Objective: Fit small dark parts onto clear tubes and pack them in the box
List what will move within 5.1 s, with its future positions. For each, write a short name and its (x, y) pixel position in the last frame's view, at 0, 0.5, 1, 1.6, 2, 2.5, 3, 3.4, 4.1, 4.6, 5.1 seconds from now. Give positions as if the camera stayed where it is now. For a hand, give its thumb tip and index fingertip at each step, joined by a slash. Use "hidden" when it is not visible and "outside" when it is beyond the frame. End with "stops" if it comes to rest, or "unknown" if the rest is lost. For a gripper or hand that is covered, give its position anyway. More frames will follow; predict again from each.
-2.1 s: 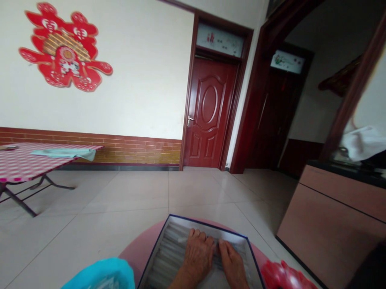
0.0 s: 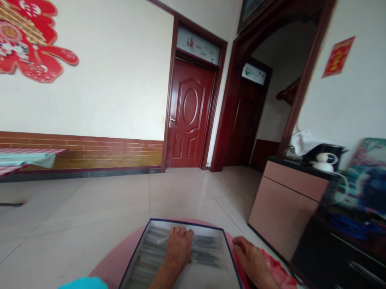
clear plastic tube: (175, 238) (175, 238) (176, 235) (177, 237) (178, 237) (178, 241) (176, 238) (170, 241) (170, 241) (185, 230) (183, 235)
thin dark pen refill with pale end: hidden hidden hidden (195, 234) (197, 233) (204, 233) (201, 232) (201, 233) (198, 224) (189, 215) (189, 222)
left hand: (189, 237)/(192, 236) (188, 236)/(192, 236) (189, 236)/(192, 235) (190, 233)/(193, 229) (193, 234)/(194, 230) (194, 237)/(198, 231) (193, 237)/(194, 234) (191, 237)/(192, 236) (188, 231)/(193, 227) (188, 223)/(191, 225) unknown
right hand: (236, 245)/(232, 245) (241, 254)/(234, 246) (194, 231)/(190, 232) (198, 229)/(197, 232) (200, 227)/(198, 231) (209, 226)/(206, 230) (211, 226)/(207, 229) (210, 226)/(208, 228) (198, 234)/(205, 220) (183, 241)/(189, 222) (184, 240)/(185, 229)

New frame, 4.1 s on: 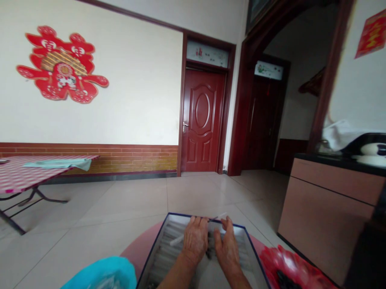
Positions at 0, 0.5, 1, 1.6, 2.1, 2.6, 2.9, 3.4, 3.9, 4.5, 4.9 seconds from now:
clear plastic tube: (188, 234) (202, 223) (201, 229) (199, 235) hidden hidden hidden hidden hidden hidden hidden
thin dark pen refill with pale end: (215, 219) (205, 209) (206, 216) (206, 225) hidden hidden hidden hidden hidden hidden hidden
clear plastic tube: hidden hidden hidden hidden hidden (205, 229) (219, 225) (219, 217) (217, 229) (224, 234) (216, 226)
left hand: (205, 225)/(210, 222) (205, 215)/(208, 219) unknown
right hand: (215, 229)/(223, 217) (200, 233)/(206, 216) (202, 233)/(202, 223) (210, 244)/(204, 238) (211, 241)/(204, 234) (210, 236)/(203, 226) (217, 218)/(217, 215) (220, 209)/(222, 210) (227, 209)/(224, 215) (235, 209)/(234, 216) unknown

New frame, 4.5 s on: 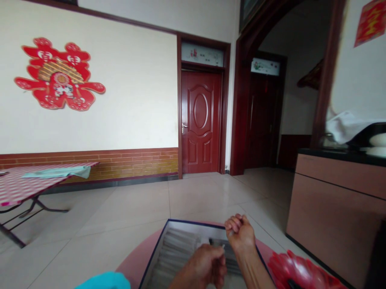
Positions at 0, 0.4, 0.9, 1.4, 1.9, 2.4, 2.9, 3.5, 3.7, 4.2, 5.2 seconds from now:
clear plastic tube: (227, 241) (218, 232) (215, 222) (206, 227) (198, 231) hidden hidden hidden hidden hidden hidden
left hand: (222, 248)/(225, 263) (214, 235)/(215, 248) (201, 231)/(202, 224) (197, 228)/(200, 225) (199, 230)/(200, 230) (111, 277)/(114, 285) (170, 240)/(173, 243) (196, 236)/(199, 230) (185, 231)/(189, 228) (180, 229)/(183, 232) (181, 231)/(184, 235)

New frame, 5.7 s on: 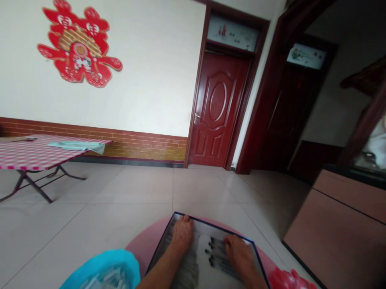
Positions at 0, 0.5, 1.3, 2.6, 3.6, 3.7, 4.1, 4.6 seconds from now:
left hand: (190, 225)/(192, 227) (195, 226)/(198, 223) (211, 241)/(218, 233) (212, 237)/(210, 238) stops
right hand: (230, 242)/(224, 241) (223, 240)/(220, 239) (221, 232)/(218, 230) (220, 232)/(216, 242) (218, 232)/(215, 244) (217, 233)/(214, 238) (220, 235)/(219, 233) (217, 235)/(215, 239)

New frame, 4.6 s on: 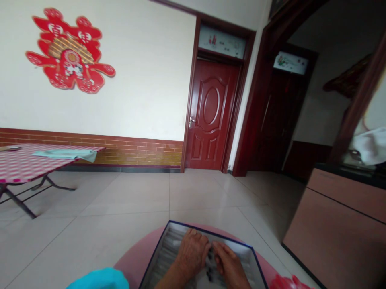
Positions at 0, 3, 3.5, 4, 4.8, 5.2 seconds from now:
clear plastic tube: hidden (215, 255) (213, 248) (213, 237) (204, 231) (206, 231)
right hand: (214, 244)/(212, 248) (222, 239)/(215, 247) (220, 238)/(215, 245) (218, 240)/(213, 241) (221, 241)/(218, 247) unknown

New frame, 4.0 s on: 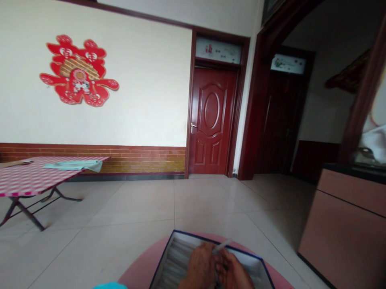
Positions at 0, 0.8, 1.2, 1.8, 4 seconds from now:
clear plastic tube: (220, 247) (210, 241) (212, 241) (218, 243) (224, 252)
left hand: (211, 255)/(216, 249) (207, 244)/(208, 240) (208, 246)/(211, 240) (214, 250)/(218, 238) (222, 255)/(227, 256)
right hand: (224, 250)/(219, 251) (227, 251)/(224, 258) unknown

